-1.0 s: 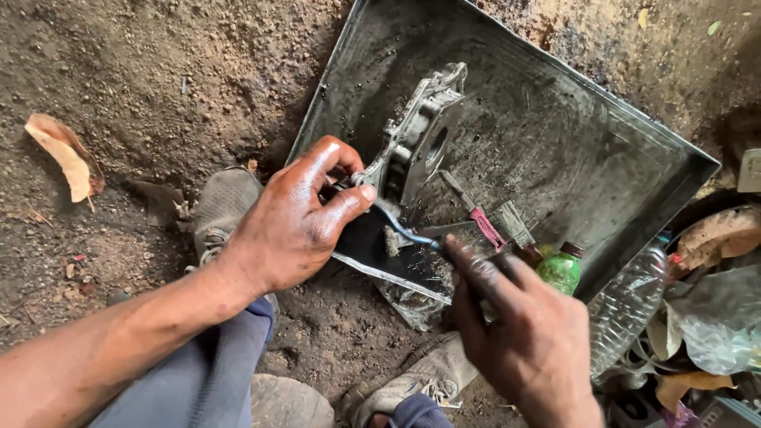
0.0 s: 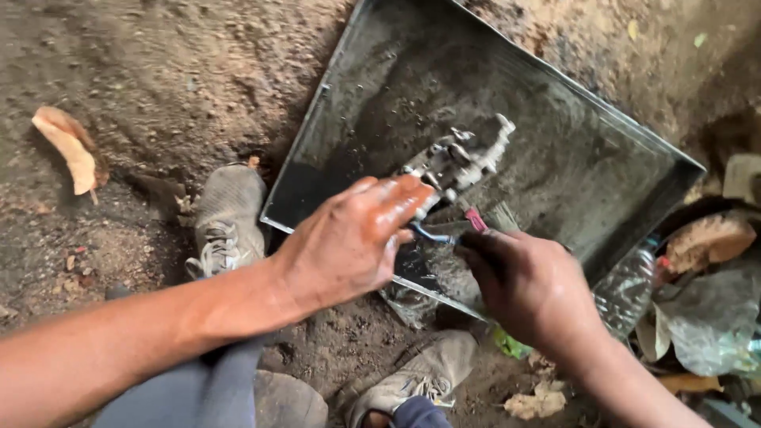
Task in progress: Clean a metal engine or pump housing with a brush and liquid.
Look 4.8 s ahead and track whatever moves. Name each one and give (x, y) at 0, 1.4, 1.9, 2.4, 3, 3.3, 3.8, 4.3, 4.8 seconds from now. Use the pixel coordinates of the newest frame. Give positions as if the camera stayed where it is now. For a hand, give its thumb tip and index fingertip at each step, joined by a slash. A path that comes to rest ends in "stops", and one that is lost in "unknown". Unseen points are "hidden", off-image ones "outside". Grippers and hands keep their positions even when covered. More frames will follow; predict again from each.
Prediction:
grey metal pump housing: (458, 164) (435, 177) (437, 165) (443, 162) (462, 176) (464, 178) (479, 176) (483, 184) (473, 170)
blue toothbrush: (442, 239) (486, 284) (386, 265) (410, 255) (482, 292) (464, 273) (441, 276) (457, 263) (474, 250)
left hand: (400, 239)/(417, 189) (384, 225)/(394, 177) (374, 207)/(383, 169) (378, 208)/(393, 181) (402, 249)/(426, 211) (413, 261)/(436, 222) (416, 262)/(457, 230) (433, 267)/(451, 225) (417, 257)/(436, 214)
right hand: (451, 272)/(461, 285) (499, 312)/(499, 299) (403, 295)/(403, 285) (408, 296)/(404, 273) (441, 323)/(498, 269) (441, 334)/(488, 276) (417, 327)/(457, 273) (457, 281)/(472, 251) (442, 235)/(455, 214)

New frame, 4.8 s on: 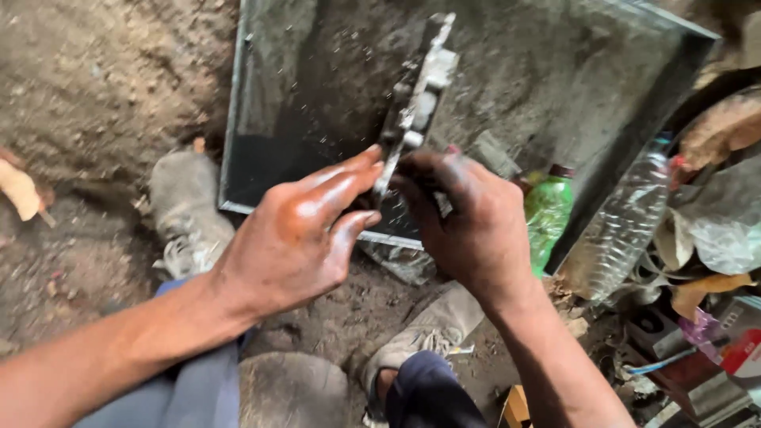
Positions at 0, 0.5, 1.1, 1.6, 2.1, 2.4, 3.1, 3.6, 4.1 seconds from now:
grey metal pump housing: (416, 105) (416, 103) (420, 105) (424, 112) (432, 118) (440, 127) (447, 133) stops
blue toothbrush: (444, 200) (462, 180) stops
left hand: (369, 223)/(379, 169) (362, 221)/(378, 162) (373, 228)/(389, 171) (384, 237)/(403, 186) (382, 245)/(410, 188) (372, 246)/(409, 193) (363, 234)/(417, 189) (368, 243)/(420, 198) (364, 246)/(416, 198)
right hand: (396, 190)/(405, 164) (381, 218)/(395, 184) (389, 221)/(399, 186) (403, 232)/(418, 212) (407, 234)/(425, 207) (406, 241)/(419, 224) (407, 239)/(427, 218) (435, 215)/(432, 217) (412, 235)/(433, 207)

